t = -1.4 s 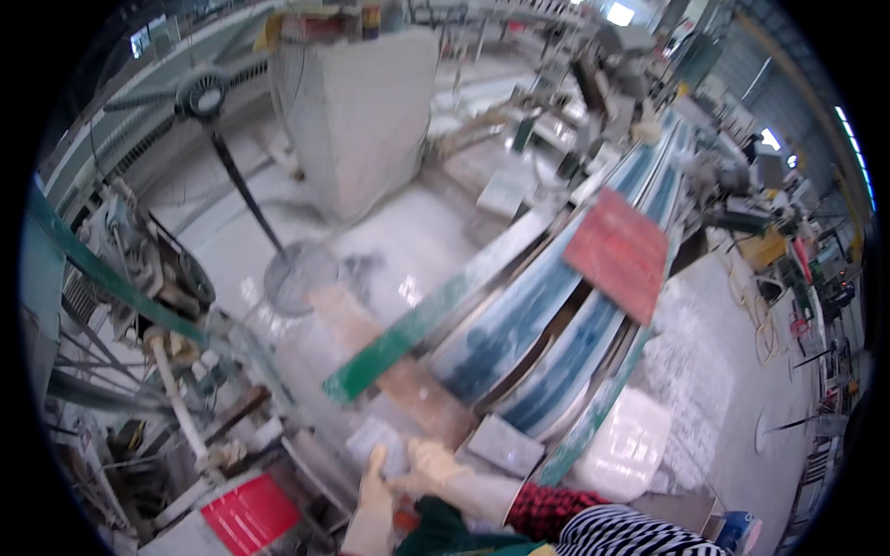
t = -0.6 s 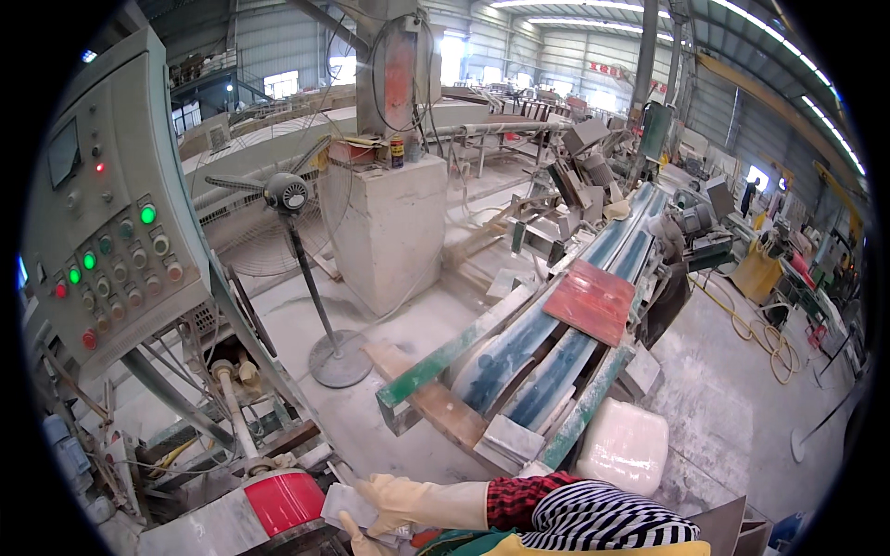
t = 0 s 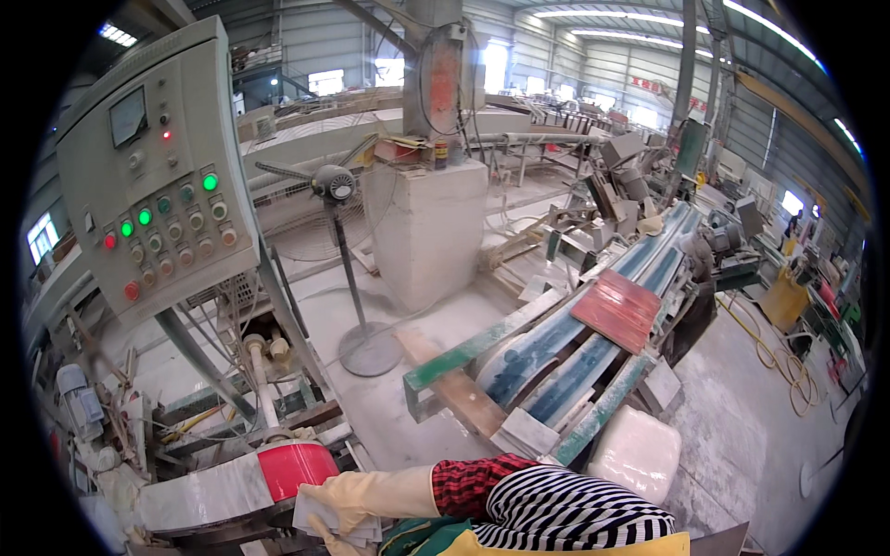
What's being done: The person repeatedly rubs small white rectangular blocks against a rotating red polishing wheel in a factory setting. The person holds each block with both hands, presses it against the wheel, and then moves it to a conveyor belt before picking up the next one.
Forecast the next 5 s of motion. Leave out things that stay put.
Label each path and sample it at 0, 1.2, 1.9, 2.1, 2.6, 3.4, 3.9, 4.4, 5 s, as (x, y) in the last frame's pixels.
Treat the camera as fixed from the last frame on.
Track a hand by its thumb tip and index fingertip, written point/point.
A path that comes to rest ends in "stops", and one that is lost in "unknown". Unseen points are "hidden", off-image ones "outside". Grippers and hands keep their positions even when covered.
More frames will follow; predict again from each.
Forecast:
stack of white stone tiles: (331, 514) (326, 553) outside outside outside outside outside outside outside
white stone tile: hidden (289, 505) (271, 472) (269, 474) (266, 478) (232, 493) stops
white stone tile: hidden hidden hidden hidden hidden hidden (264, 533) (282, 473) (273, 476)
left hand: (311, 517)/(326, 492) outside/(314, 547) outside outside outside outside outside outside outside
right hand: (347, 529)/(307, 484) (310, 516)/(275, 491) (281, 474)/(274, 453) (279, 475)/(274, 450) (280, 477)/(281, 442) outside (307, 536)/(268, 500) (301, 472)/(292, 453) (289, 474)/(289, 447)

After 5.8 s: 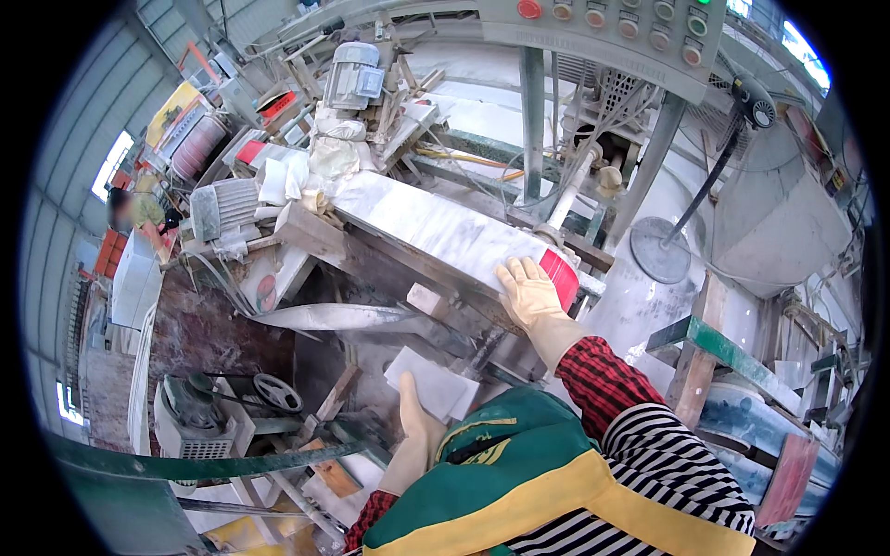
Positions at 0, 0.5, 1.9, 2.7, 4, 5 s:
white stone tile: hidden hidden (528, 284) (533, 268) (495, 259) (495, 259)
left hand: (404, 378)/(430, 370) (405, 376)/(434, 364) (414, 368)/(432, 362) (407, 377)/(428, 372) (421, 371)/(440, 366) (423, 368)/(443, 360)
right hand: (504, 298)/(502, 266) (445, 381)/(448, 343) (528, 285)/(537, 265) (536, 274)/(550, 255) (475, 358)/(474, 319) (496, 340)/(490, 323)

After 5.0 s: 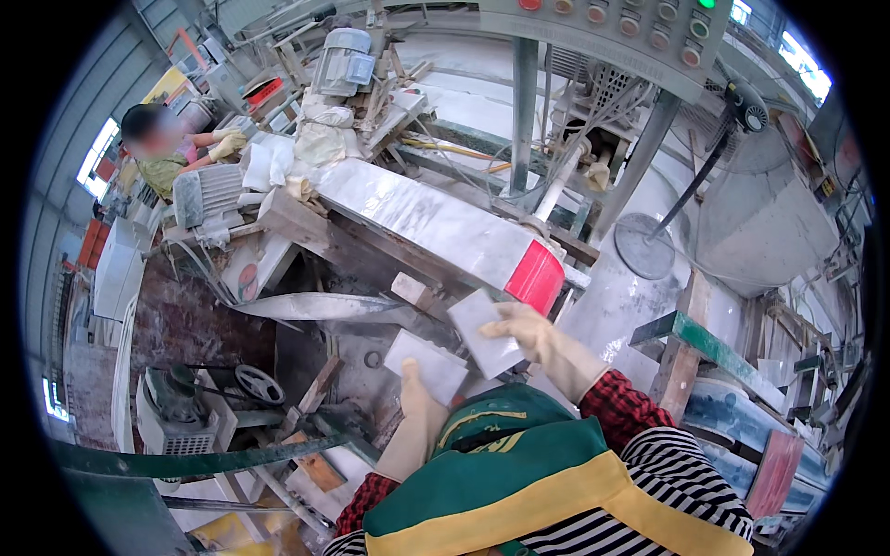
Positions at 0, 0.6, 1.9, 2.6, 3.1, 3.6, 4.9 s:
white stone tile: (485, 332) (548, 283) (522, 263) (519, 261) (514, 259) (485, 249) (485, 249)
left hand: (407, 359)/(428, 351) (405, 367)/(427, 359) (398, 372)/(416, 367) (406, 361)/(430, 354) (406, 360)/(429, 354) (405, 357)/(432, 346) (416, 347)/(419, 335)
right hand: (482, 331)/(476, 313) (556, 280)/(557, 273) (528, 266)/(552, 256) (531, 274)/(545, 258) (520, 271)/(537, 258) (487, 304)/(497, 274) (530, 294)/(548, 258)

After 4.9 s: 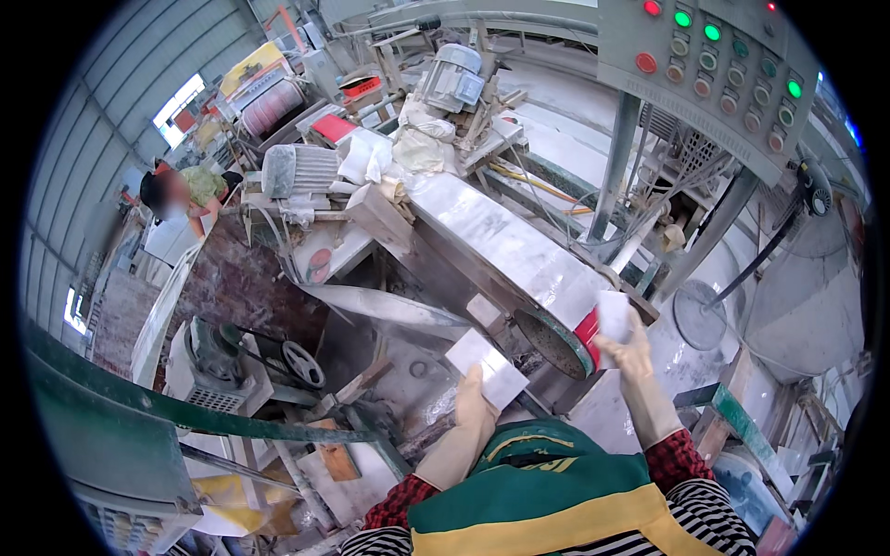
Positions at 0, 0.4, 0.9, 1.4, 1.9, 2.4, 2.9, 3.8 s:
white stone tile: (612, 327) (622, 357) (606, 326) (597, 315) (595, 311) (592, 308) (593, 302) (580, 293)
white stone tile: (487, 370) (483, 386) (482, 386) (477, 389) (475, 390) (478, 389) (481, 388) (528, 374)
left hand: (478, 366)/(482, 356) (474, 379)/(484, 378) (473, 379)/(484, 379) (469, 381)/(478, 379) (465, 384)/(475, 382) (469, 382)/(479, 379) (472, 380)/(482, 379) (519, 370)/(527, 362)
right hand: (597, 340)/(619, 310) (631, 364)/(633, 359) (610, 333)/(613, 324) (600, 322)/(607, 310) (595, 318)/(610, 304) (590, 326)/(613, 312) (563, 342)/(570, 307) (537, 391)/(533, 361)

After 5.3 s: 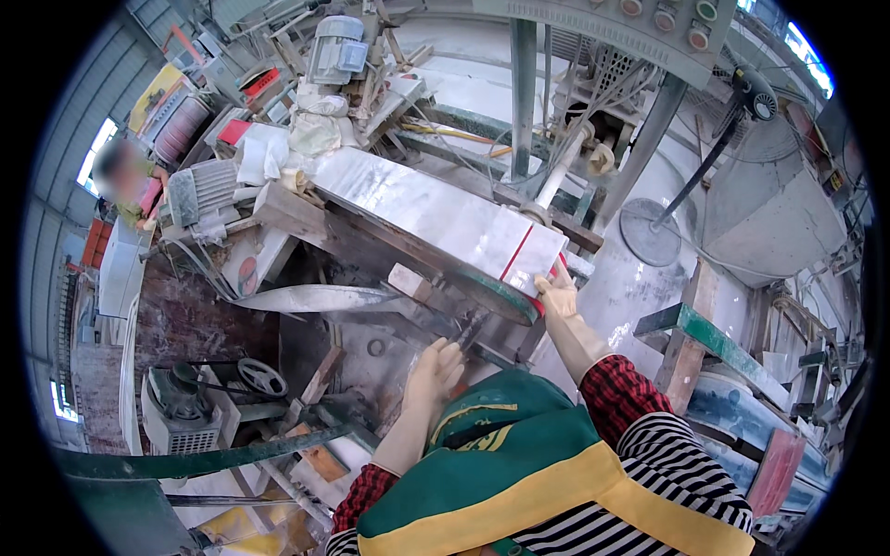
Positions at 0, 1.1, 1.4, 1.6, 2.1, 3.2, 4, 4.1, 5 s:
white stone tile: (534, 260) (523, 250) (522, 257) (521, 251) (513, 237) (511, 238) (488, 232) stops
stack of grey-white stone tiles: hidden hidden (672, 447) (672, 447) (672, 447) (659, 452) (657, 449) (666, 444) (662, 429)
left hand: (434, 348)/(444, 341) (519, 294)/(522, 259) (523, 299)/(523, 261) (524, 291)/(523, 258) (519, 270)/(510, 246) (527, 265)/(526, 227) (635, 443)/(647, 413) (654, 445)/(651, 415) (674, 422)/(671, 413)
right hand: (535, 274)/(549, 251) (521, 280)/(539, 261) (542, 285)/(551, 269) (590, 322)/(594, 309) (593, 375)/(597, 357) (654, 451)/(684, 444) (654, 457)/(684, 444) (656, 457)/(683, 445) (652, 438)/(675, 422)

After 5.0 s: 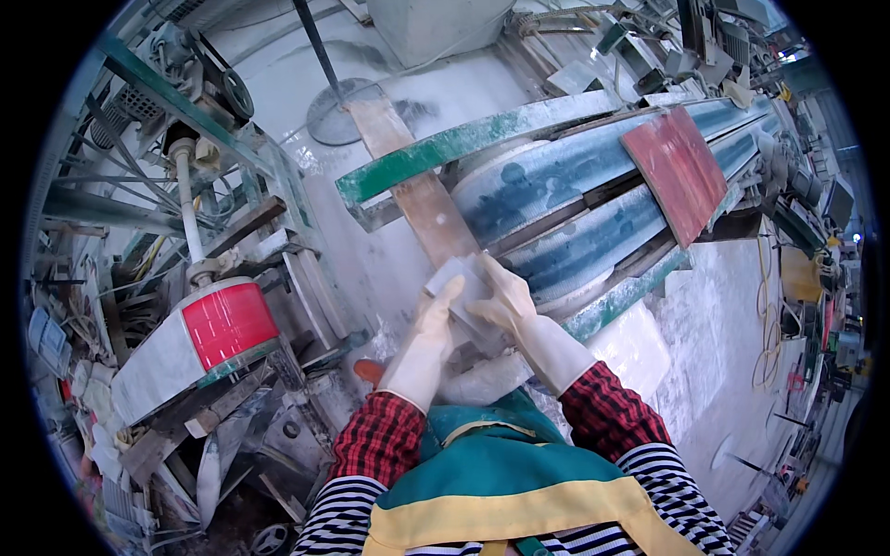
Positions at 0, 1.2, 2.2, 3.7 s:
stack of grey-white stone tiles: (466, 293) (345, 327) (208, 384) (254, 452)
left hand: (464, 279)/(462, 265) (341, 325)/(368, 310) (225, 388)/(229, 361) (241, 461)/(244, 434)
right hand: (472, 304)/(481, 262) (357, 367)/(373, 296) (229, 376)/(199, 317) (233, 317)/(226, 279)

